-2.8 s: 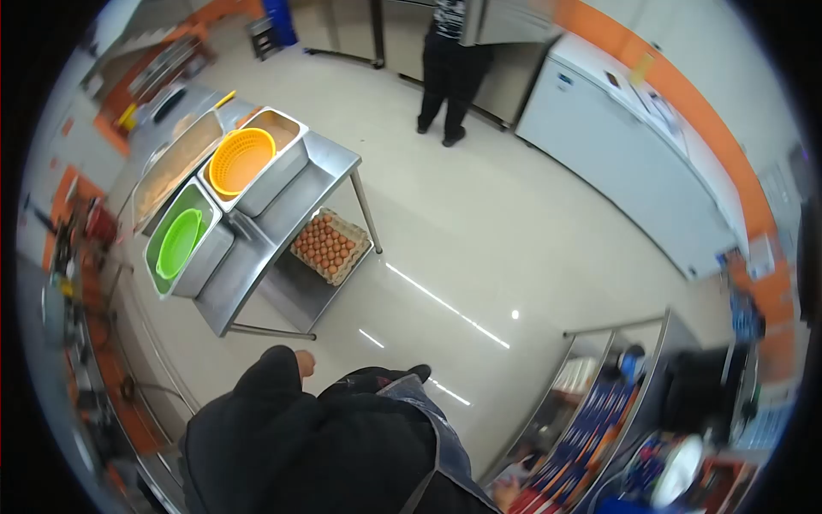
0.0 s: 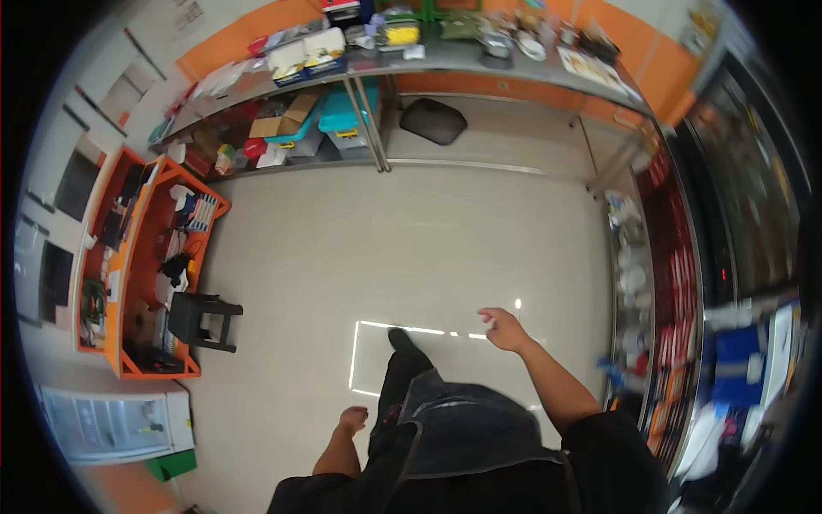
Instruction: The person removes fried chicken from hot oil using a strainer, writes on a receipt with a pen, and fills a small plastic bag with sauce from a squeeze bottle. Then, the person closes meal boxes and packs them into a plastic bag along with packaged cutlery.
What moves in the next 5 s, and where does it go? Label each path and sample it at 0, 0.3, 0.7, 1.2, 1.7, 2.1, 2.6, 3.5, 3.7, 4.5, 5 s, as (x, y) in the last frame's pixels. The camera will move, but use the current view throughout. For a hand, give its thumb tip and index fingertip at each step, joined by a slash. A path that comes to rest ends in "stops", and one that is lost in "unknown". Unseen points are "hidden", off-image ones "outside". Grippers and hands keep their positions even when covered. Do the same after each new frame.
black pen: hidden hidden hidden hidden hidden hidden hidden hidden (233, 92) (432, 57) (426, 48)
left hand: (367, 410)/(368, 405) (343, 311)/(341, 319) (301, 104)/(297, 107) (274, 82)/(272, 83) (280, 83)/(280, 83) (385, 61)/(393, 55) (403, 67)/(407, 58) (224, 113)/(220, 115) (232, 92)/(230, 95) (401, 67)/(406, 57) (399, 69)/(406, 60)
right hand: (491, 328)/(481, 311) (474, 215)/(473, 209) (401, 104)/(401, 105) (296, 77)/(303, 77) (407, 52)/(416, 48) (400, 61)/(404, 60) (351, 43)/(352, 42) (334, 98)/(337, 101) (318, 88)/(321, 89) (425, 53)/(427, 56) (417, 47)/(420, 51)

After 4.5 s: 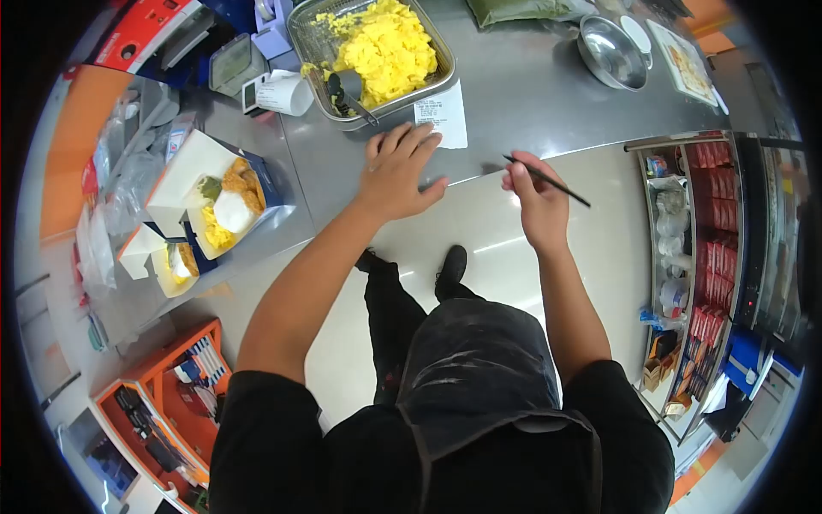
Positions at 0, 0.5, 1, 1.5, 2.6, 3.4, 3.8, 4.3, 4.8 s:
black pen: (547, 180) (486, 99) (482, 111) (487, 113) (489, 119) (505, 122) (506, 113) (509, 105) (507, 102)
left hand: (442, 180)/(437, 137) (438, 185)/(442, 149) (439, 184)/(440, 148) (440, 184)/(439, 148) (438, 185)/(439, 150) stops
right hand: (521, 159)/(513, 152) (456, 96)/(460, 100) (448, 108)/(458, 113) (451, 109)/(461, 114) (453, 109)/(461, 111) (478, 92)/(472, 88) (476, 90)/(472, 81) (473, 89)/(467, 86) (472, 87)/(466, 86)

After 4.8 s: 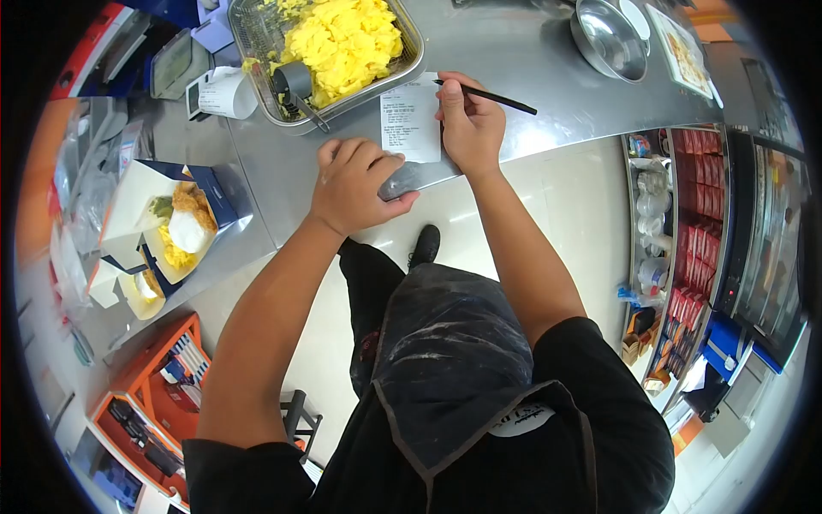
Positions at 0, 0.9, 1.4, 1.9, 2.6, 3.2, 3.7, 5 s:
black pen: (487, 95) (523, 92) (549, 176) (563, 134) (515, 103) (515, 111) (516, 114) (526, 113)
right hand: (445, 77)/(438, 75) (463, 72)/(451, 90) (484, 168)/(483, 176) (518, 87)/(517, 89) (525, 91)/(520, 82) (525, 95)/(520, 87) stops

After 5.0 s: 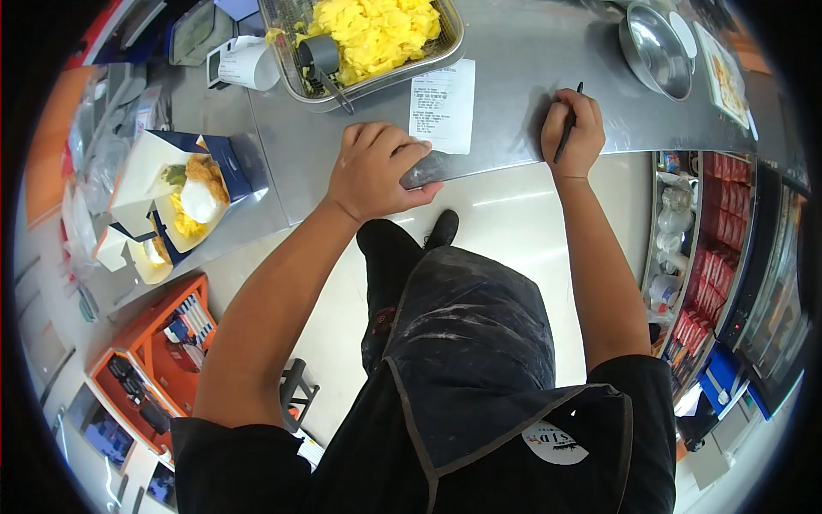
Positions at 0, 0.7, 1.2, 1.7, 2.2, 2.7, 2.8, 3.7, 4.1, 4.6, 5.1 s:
open meal box with rice, egg and sliced chicken: (143, 254) (143, 254) (143, 254) (143, 254) (143, 254) (143, 254) (143, 254) (143, 254) (130, 245) (134, 238) (134, 238)
black pen: (568, 122) (578, 126) (576, 126) (568, 129) (570, 126) (480, 124) (480, 124) hidden hidden hidden hidden
left hand: (433, 181)/(426, 148) (433, 181)/(429, 148) (430, 181)/(429, 148) (433, 182)/(428, 149) (431, 182)/(425, 149) (431, 183)/(425, 152) (431, 184)/(426, 153) (199, 272)/(196, 261) (166, 238)/(161, 222) (153, 229)/(153, 212) (138, 265)/(134, 252)
right hand: (564, 99)/(560, 91) (564, 98)/(562, 91) (567, 99)/(562, 90) (564, 99)/(560, 90) (563, 97)/(563, 80) (564, 97)/(568, 62) (565, 95)/(567, 63) (465, 261)/(469, 253) (172, 152)/(186, 104) (163, 190)/(153, 178) (164, 182)/(164, 176)

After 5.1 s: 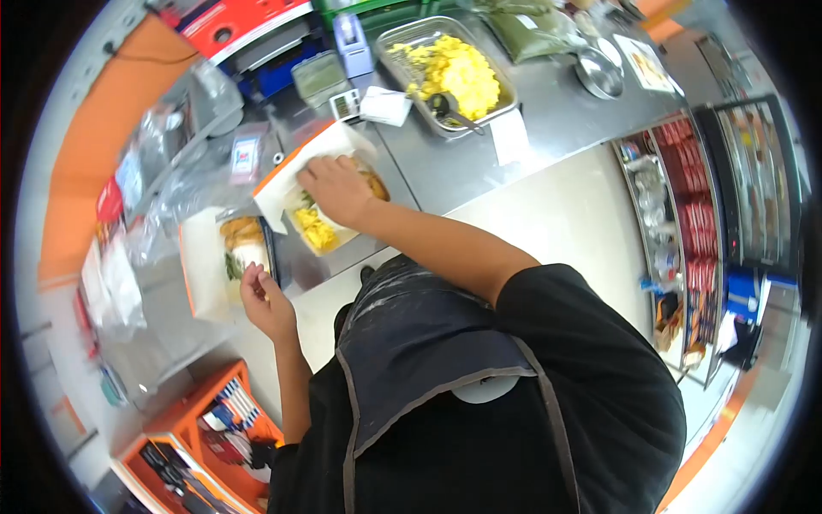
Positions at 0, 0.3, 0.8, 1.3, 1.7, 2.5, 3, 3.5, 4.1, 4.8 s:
labelled pack of small plastic bags: (245, 155) (245, 155) (245, 155) (245, 155) (248, 157) (234, 150) (225, 155) (227, 158) (214, 134) hidden
left hand: (262, 271)/(253, 260) (298, 273)/(299, 272) (349, 386)/(355, 376) (267, 323)/(274, 316) (215, 155)/(216, 153) (226, 131)/(233, 133) (223, 140)/(228, 142) (222, 146)/(224, 147) (230, 136)/(200, 109) (329, 100)/(344, 82)
right hand: (315, 184)/(311, 180) (325, 195)/(317, 190) (521, 208)/(515, 200) (378, 98)/(373, 91) (255, 129)/(258, 127) (236, 142)/(244, 137) (233, 142)/(241, 139) (232, 145)/(238, 139) (193, 116)/(199, 118) (393, 97)/(387, 59)

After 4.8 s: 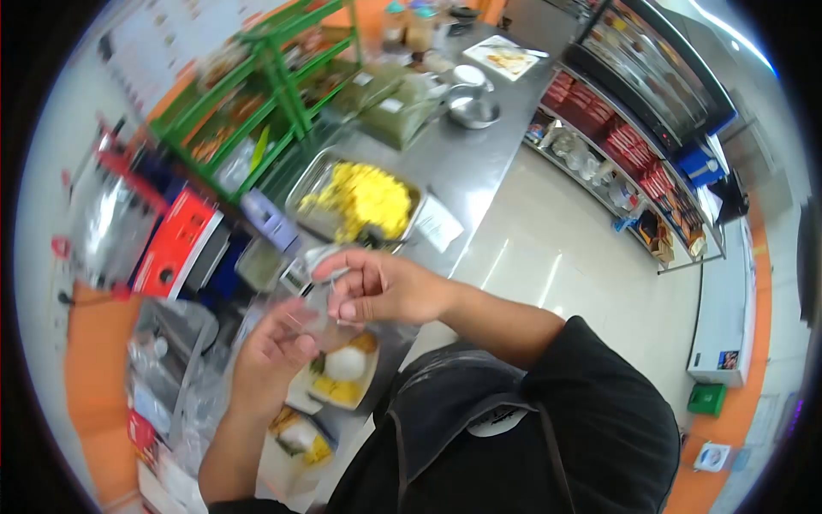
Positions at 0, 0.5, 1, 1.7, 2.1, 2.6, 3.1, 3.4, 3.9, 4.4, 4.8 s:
small clear plastic bag: (321, 319) (572, 236) (595, 152) (549, 89) (528, 68) (521, 66) (514, 63) (504, 50) (522, 67) (531, 73) hidden
sauce bottle with purple lid: (420, 28) (420, 28) (420, 28) (420, 28) (420, 28) (420, 28) (420, 28) (420, 28) (407, 23) outside (506, 27)
left hand: (305, 336)/(300, 306) (565, 213)/(560, 218) (594, 149)/(588, 152) (549, 89)/(547, 91) (531, 72)/(530, 73) (519, 67)/(519, 73) (512, 68)/(508, 67) (518, 51)/(501, 42) (516, 65)/(509, 66) (526, 69)/(518, 70) unknown
right hand: (345, 311)/(319, 278) (583, 231)/(580, 222) (599, 154)/(598, 155) (553, 85)/(553, 89) (541, 71)/(541, 71) (526, 63)/(522, 61) (514, 57)/(509, 55) (505, 53)/(501, 51) (415, 10)/(406, 1) outside (519, 13)/(493, 2)

